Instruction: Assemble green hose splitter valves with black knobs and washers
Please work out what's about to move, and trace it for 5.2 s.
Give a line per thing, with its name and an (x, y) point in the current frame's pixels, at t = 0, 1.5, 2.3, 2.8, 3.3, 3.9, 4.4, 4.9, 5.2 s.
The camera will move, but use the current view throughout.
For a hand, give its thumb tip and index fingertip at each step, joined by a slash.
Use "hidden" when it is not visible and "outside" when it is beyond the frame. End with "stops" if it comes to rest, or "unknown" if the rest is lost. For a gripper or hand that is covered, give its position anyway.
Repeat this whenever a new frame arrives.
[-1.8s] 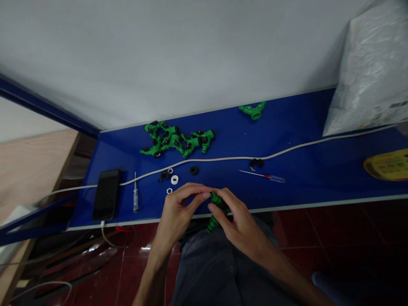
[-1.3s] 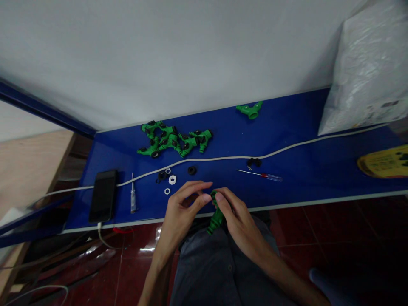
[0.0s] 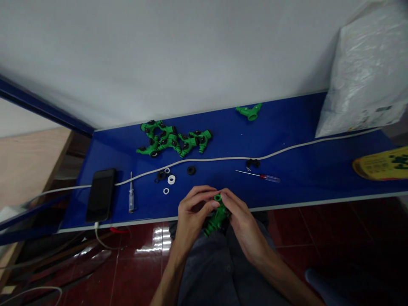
green Y-shaped hose splitter: (217, 217) (207, 205) (214, 202) (215, 189) (232, 192) (233, 185) (226, 183) (220, 182) (220, 185)
large white washer: (171, 179) (171, 179) (169, 180) (184, 182) (226, 193) (231, 189) (227, 189) (223, 188) (217, 188)
left hand: (218, 201)/(219, 195) (197, 183)/(204, 187) (167, 187)/(165, 178) (182, 180)/(182, 181) (225, 191)/(220, 188) (232, 191)/(223, 184) unknown
right hand: (221, 194)/(217, 205) (206, 217)/(210, 200) (213, 208)/(215, 193) (215, 198)/(211, 182) (226, 200)/(223, 183) (238, 193)/(228, 180) unknown

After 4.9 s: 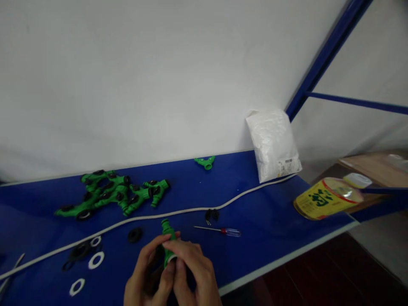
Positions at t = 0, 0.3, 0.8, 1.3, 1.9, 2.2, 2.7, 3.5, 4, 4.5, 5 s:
green Y-shaped hose splitter: (169, 247) (169, 253) (166, 250) (94, 288) (114, 267) (132, 246) (149, 236) (146, 240) (145, 243) (144, 238) (147, 243)
large white washer: (171, 258) (160, 260) (157, 260) (142, 258) (123, 256) (114, 255) (153, 235) hidden hidden hidden hidden
black threaded adapter ring: (135, 235) (135, 235) (135, 235) (135, 235) (161, 236) (172, 222) (162, 232) (159, 241) (159, 244) (159, 242) (158, 247)
left hand: (174, 254)/(170, 237) (165, 252)/(172, 231) (161, 253)/(163, 230) (63, 304)/(89, 257) (83, 277)/(107, 238) (104, 254)/(119, 225) (145, 243)/(135, 220) (138, 236)/(131, 218) (139, 238)/(133, 219) (151, 240)/(132, 220) (149, 241)/(134, 221)
right hand: (178, 259)/(164, 244) (170, 274)/(165, 239) (174, 274)/(173, 236) (142, 246)/(138, 228) (157, 243)/(161, 229) (170, 225)/(173, 214) (164, 243)/(162, 239) (166, 244)/(156, 248) (162, 250)/(156, 239) (164, 248)/(149, 243) (154, 258)/(157, 242)

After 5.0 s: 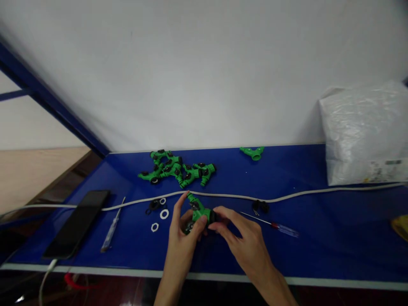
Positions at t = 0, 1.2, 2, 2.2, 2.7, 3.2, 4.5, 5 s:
black threaded adapter ring: (212, 218) (224, 212) (214, 217) (215, 217) (216, 219) stops
left hand: (204, 211)/(187, 193) (203, 210)/(187, 191) (207, 213)/(192, 191) (207, 214)/(192, 191) (210, 215)/(194, 192) (211, 216)/(196, 192) stops
right hand: (211, 225)/(211, 213) (217, 215)/(217, 205) (217, 225)/(212, 212) (216, 225)/(215, 215) (215, 224)/(216, 216) (215, 219)/(221, 232) (212, 229)/(216, 219) (213, 228)/(216, 219)

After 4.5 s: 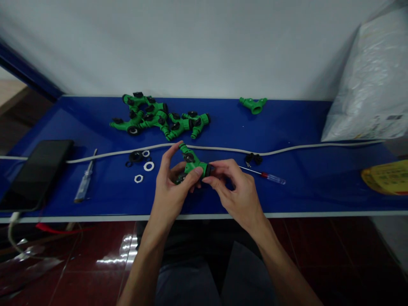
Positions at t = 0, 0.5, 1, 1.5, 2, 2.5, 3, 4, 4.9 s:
green Y-shaped hose splitter: (194, 166) (194, 166) (195, 167) (198, 168) (214, 172) (213, 171) (214, 172) (208, 173) (212, 170)
black threaded adapter ring: (209, 171) (209, 171) (211, 170) (215, 170) (228, 164) (212, 175) (209, 174) (200, 179) (206, 177)
small white washer: (138, 178) (138, 178) (138, 178) (138, 178) (138, 179) (207, 176) (206, 175) (198, 179) (204, 177)
left hand: (202, 167)/(184, 143) (202, 168)/(185, 144) (202, 168)/(183, 143) (204, 174)/(184, 145) (137, 183)/(135, 177) (206, 174)/(201, 175) (203, 169)/(205, 165) (200, 176)/(208, 164) (207, 174)/(212, 161)
right hand: (203, 179)/(209, 169) (204, 178)/(209, 169) (206, 173)/(209, 175) (211, 173)/(211, 167) (226, 166)/(215, 158) (207, 183)/(203, 160) (205, 184)/(204, 160) (203, 188)/(200, 167) (206, 186)/(205, 166)

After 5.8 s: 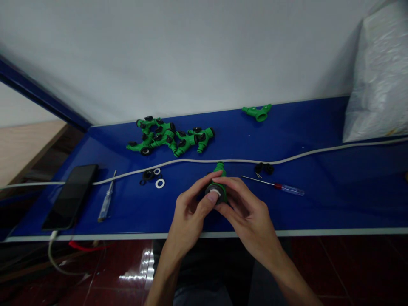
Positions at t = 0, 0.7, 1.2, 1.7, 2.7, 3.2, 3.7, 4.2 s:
left hand: (215, 189)/(220, 173) (213, 190)/(218, 179) (213, 195)/(218, 177) (219, 196)/(220, 179) (211, 193)/(217, 173) (216, 190)/(223, 173) stops
right hand: (213, 203)/(213, 183) (213, 203)/(210, 184) (214, 204)/(209, 185) (214, 203)/(210, 185) (214, 200)/(215, 179) (220, 198)/(216, 181) (224, 198)/(221, 181) (225, 197)/(221, 181)

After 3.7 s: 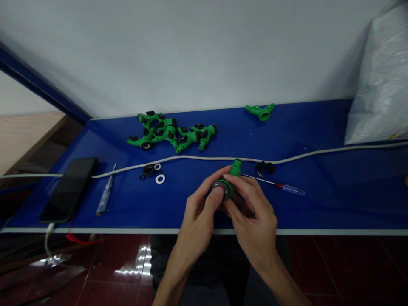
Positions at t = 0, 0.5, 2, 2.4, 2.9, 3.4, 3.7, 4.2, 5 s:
green Y-shaped hose splitter: (228, 181) (229, 181) (227, 180) (228, 181) (228, 179) (220, 180) (211, 183) (211, 184) (239, 132)
black threaded adapter ring: (221, 190) (221, 190) (223, 190) (239, 182) (244, 180) (239, 179) (231, 184) (229, 188) (253, 129)
small white washer: (221, 190) (220, 190) (223, 190) (238, 181) (244, 180) hidden hidden hidden hidden
left hand: (221, 185)/(229, 169) (221, 187)/(228, 170) (225, 186)/(228, 170) (208, 182)/(205, 163) (215, 183)/(208, 166) (195, 178)/(193, 166) (218, 186)/(207, 168) (218, 186)/(211, 169) (234, 198)/(240, 187)
right hand: (225, 195)/(223, 178) (226, 194)/(223, 178) (226, 193)/(223, 179) (225, 191)/(231, 172) (238, 188)/(237, 170) (236, 183)/(232, 173) (229, 192)/(229, 177) (223, 194)/(227, 183) (246, 125)/(252, 129)

